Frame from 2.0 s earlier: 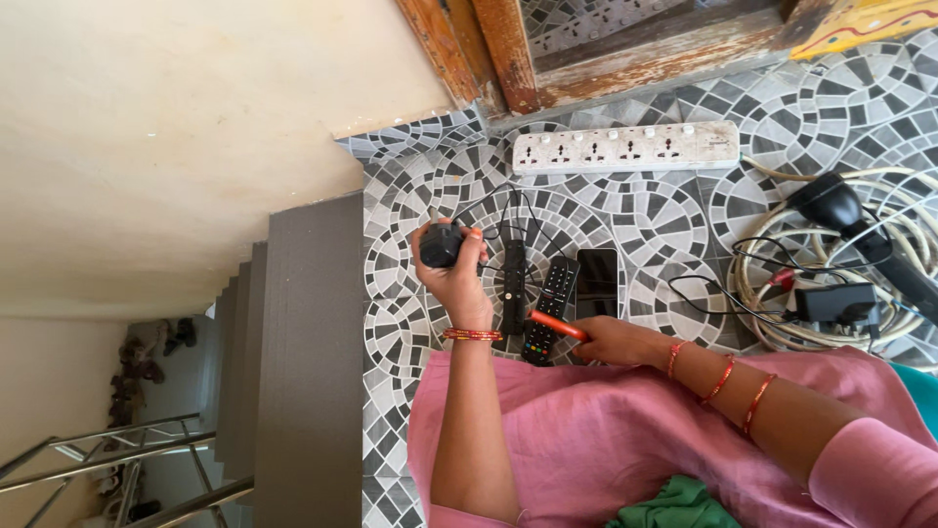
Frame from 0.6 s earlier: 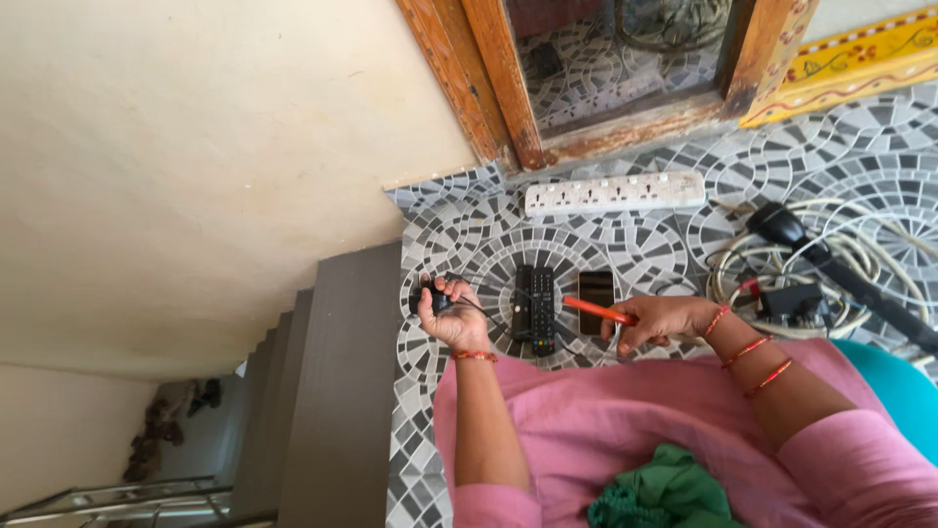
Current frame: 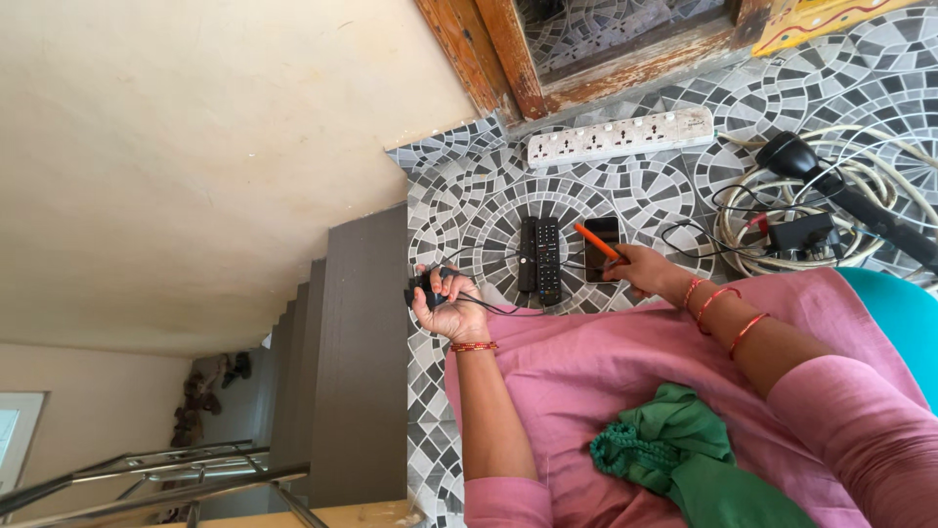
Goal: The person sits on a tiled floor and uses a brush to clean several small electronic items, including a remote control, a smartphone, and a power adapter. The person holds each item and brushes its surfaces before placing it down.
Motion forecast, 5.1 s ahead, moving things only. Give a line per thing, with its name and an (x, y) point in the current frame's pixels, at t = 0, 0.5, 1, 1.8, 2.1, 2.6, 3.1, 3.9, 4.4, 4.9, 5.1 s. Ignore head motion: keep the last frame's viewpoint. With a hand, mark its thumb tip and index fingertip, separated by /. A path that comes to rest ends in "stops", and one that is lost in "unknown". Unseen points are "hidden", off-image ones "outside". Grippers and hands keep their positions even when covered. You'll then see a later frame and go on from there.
orange-handled paintbrush: (613, 254) (662, 221) (622, 240) (611, 254) (606, 251) (691, 205) (665, 215) (629, 252) (665, 222) (612, 262) (613, 254)
black power adapter with cord: (424, 290) (480, 276) (544, 244) (574, 262) (575, 262) (519, 262) (506, 262) (477, 265) (483, 262) (545, 256) (549, 254)
left hand: (415, 289)/(421, 268) (491, 271)/(490, 255) (566, 246)/(557, 229) (608, 263)/(586, 247) (611, 260)/(585, 244) (538, 266)/(530, 252) (521, 271)/(520, 254) (484, 265)/(481, 247) (492, 270)/(492, 250) (561, 266)/(558, 244) (569, 251)/(561, 239)
right hand: (614, 275)/(610, 269) (641, 226)/(639, 214) (604, 259)/(611, 262) (615, 269)/(610, 253) (613, 262)/(602, 236) (694, 181)/(653, 206) (649, 204)/(632, 208) (605, 255)/(604, 265) (651, 219)/(639, 220) (589, 270)/(577, 256) (592, 262)/(591, 250)

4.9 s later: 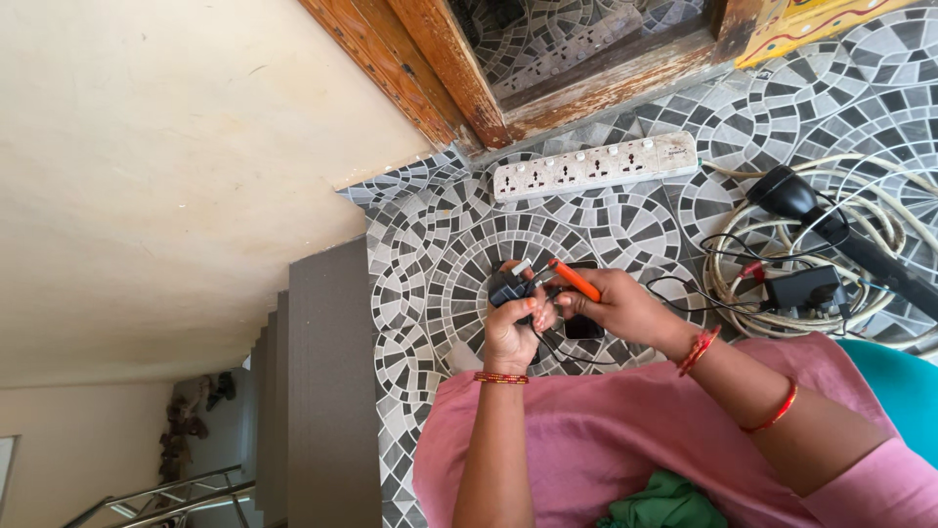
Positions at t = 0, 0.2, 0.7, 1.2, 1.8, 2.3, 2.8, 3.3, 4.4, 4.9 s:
orange-handled paintbrush: (588, 289) (589, 278) (581, 280) (574, 304) (560, 335) (571, 306) (572, 303) (588, 277) (638, 247) (651, 233)
black power adapter with cord: (511, 289) (517, 281) (532, 284) (494, 287) (488, 283) (496, 277) (508, 282) (511, 281) (451, 279) (452, 276)
left hand: (530, 301)/(526, 272) (540, 278)/(530, 262) (547, 277)/(539, 261) (499, 272)/(497, 264) (517, 280)/(492, 262) (525, 272)/(497, 248) (545, 284)/(515, 251) (544, 279)/(510, 251) (470, 275)/(451, 250) (473, 279)/(454, 247)
right hand: (563, 300)/(549, 281) (566, 289)/(565, 272) (564, 294)/(577, 287) (571, 308)/(544, 263) (554, 326)/(532, 299) (564, 314)/(559, 272) (554, 314)/(553, 284) (565, 286)/(572, 272) (613, 240)/(616, 247) (628, 219)/(622, 223)

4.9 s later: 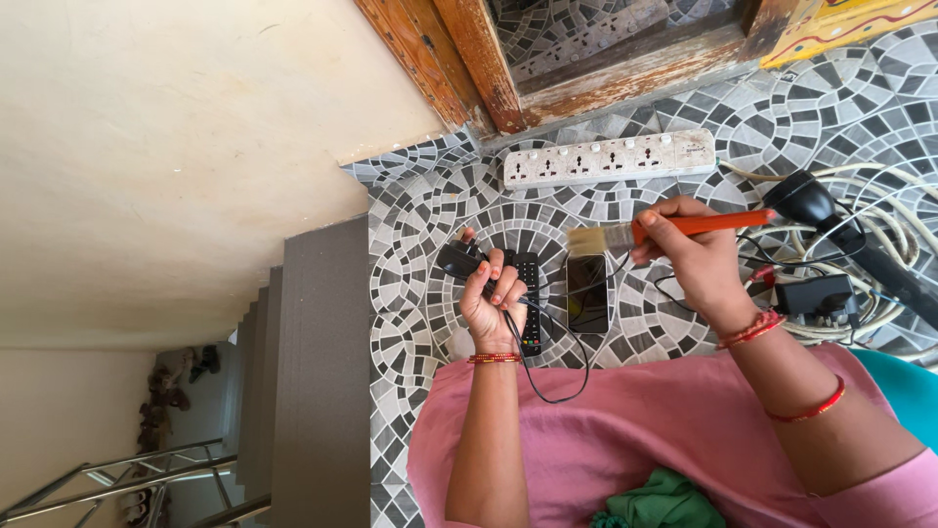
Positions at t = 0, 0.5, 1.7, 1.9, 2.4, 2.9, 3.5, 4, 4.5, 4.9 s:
orange-handled paintbrush: (671, 229) (596, 301) (621, 258) (653, 244) (669, 226) (625, 248) (611, 273) (648, 264) (592, 279) (604, 290)
black power adapter with cord: (462, 261) (466, 264) (458, 259) (457, 261) (457, 264) (462, 264) (476, 260) (474, 261) (518, 259) (541, 258)
left hand: (484, 266)/(466, 232) (489, 261)/(470, 240) (478, 261)/(464, 230) (480, 268)/(465, 229) (479, 269)/(465, 231) (487, 260)/(466, 236) (494, 258)/(483, 235) (499, 256)/(479, 233) (538, 260)/(520, 233) (554, 275)/(590, 237)
right hand: (648, 213)/(641, 217) (590, 323)/(577, 309) (625, 265)/(611, 261) (637, 249)/(637, 251) (643, 222)/(643, 224) (634, 244)/(617, 238) (597, 274)/(593, 274) (619, 258)/(615, 262) (579, 296)/(583, 290) (578, 296)/(587, 310)

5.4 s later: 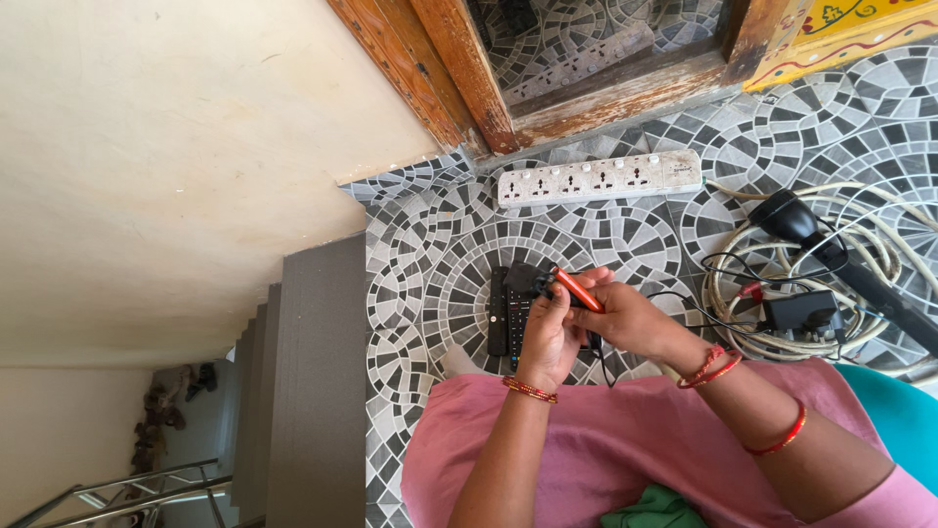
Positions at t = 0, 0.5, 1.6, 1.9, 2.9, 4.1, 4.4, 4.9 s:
orange-handled paintbrush: (589, 301) (632, 252) (612, 268) (621, 266) (632, 268) (623, 288) (632, 266) (603, 287)
black power adapter with cord: (526, 280) (510, 272) (501, 273) (497, 277) (467, 287) (471, 285) stops
left hand: (555, 288)/(588, 286) (561, 280)/(569, 285) (518, 269)/(530, 261) (498, 272)/(507, 254) (460, 278)/(466, 253) (459, 275)/(475, 263) (466, 273)/(482, 261) (477, 274)/(488, 261)
right hand: (566, 317)/(567, 325) (668, 224)/(626, 246) (619, 258)/(603, 261) (629, 253)/(617, 262) (621, 267)/(616, 271) (610, 282)/(609, 293) (637, 256)/(628, 257) (604, 286)/(593, 287)

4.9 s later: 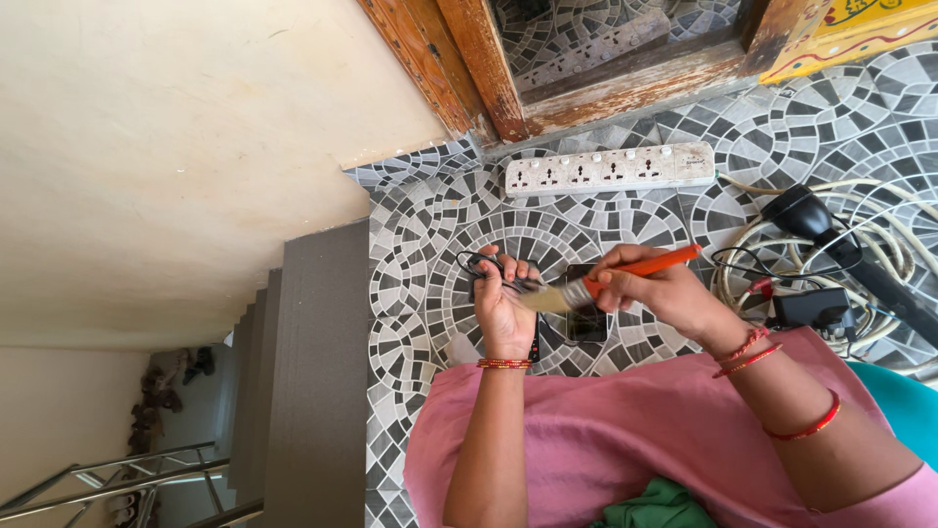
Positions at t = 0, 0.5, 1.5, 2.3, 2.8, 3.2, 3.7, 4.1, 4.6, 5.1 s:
orange-handled paintbrush: (610, 279) (619, 265) (653, 251) (623, 261) (691, 261) (582, 321) (621, 260) (654, 257) (629, 264) (643, 259)
black power adapter with cord: (482, 274) (509, 267) (497, 273) (523, 277) (509, 274) (525, 273) (576, 280) (526, 276) (532, 275) (519, 272)
left hand: (482, 262)/(493, 250) (512, 262)/(529, 247) (548, 281)/(554, 243) (548, 260)/(561, 271) (514, 257)/(549, 261) (542, 257)/(564, 261) (586, 278)/(596, 294) (556, 282)/(570, 275) (562, 277)/(575, 274) (543, 264)/(553, 263)
right hand: (610, 278)/(599, 279) (620, 258)/(611, 265) (666, 243)/(647, 244) (619, 272)/(606, 257) (664, 235)/(657, 247) (553, 334)/(561, 337) (597, 267)/(608, 271) (662, 229)/(627, 248) (612, 271)/(611, 255) (620, 267)/(614, 256)

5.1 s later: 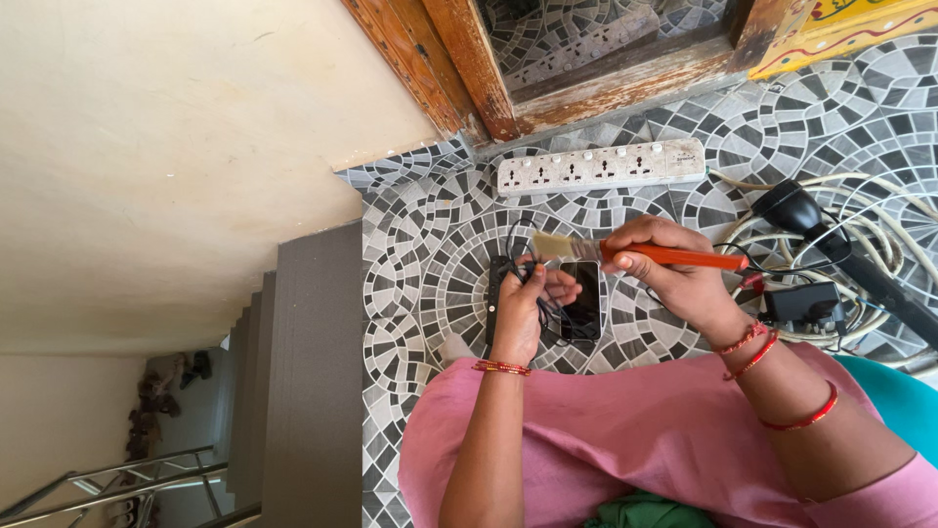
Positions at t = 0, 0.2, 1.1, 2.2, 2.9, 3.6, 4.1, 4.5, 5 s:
orange-handled paintbrush: (636, 254) (609, 289) (665, 239) (612, 278) (616, 263) (626, 264) (631, 251) (654, 249) (645, 247)
black power adapter with cord: (514, 270) (501, 269) (475, 275) (478, 273) (489, 274) (519, 271) (526, 265) (508, 255) (523, 243)
left hand: (539, 262)/(549, 260) (508, 261)/(520, 256) (470, 264)/(483, 258) (474, 261)/(487, 259) (507, 257)/(517, 253) (547, 263)/(560, 264) (558, 270)/(569, 264) (545, 272)/(551, 263) (556, 280)/(570, 260)
right hand: (614, 263)/(608, 252) (599, 300)/(593, 294) (644, 232)/(641, 236) (607, 272)/(604, 274) (611, 271)/(605, 266) (607, 269)/(601, 258) (616, 260)/(614, 244) (636, 246)/(628, 245) (637, 247)/(628, 239)

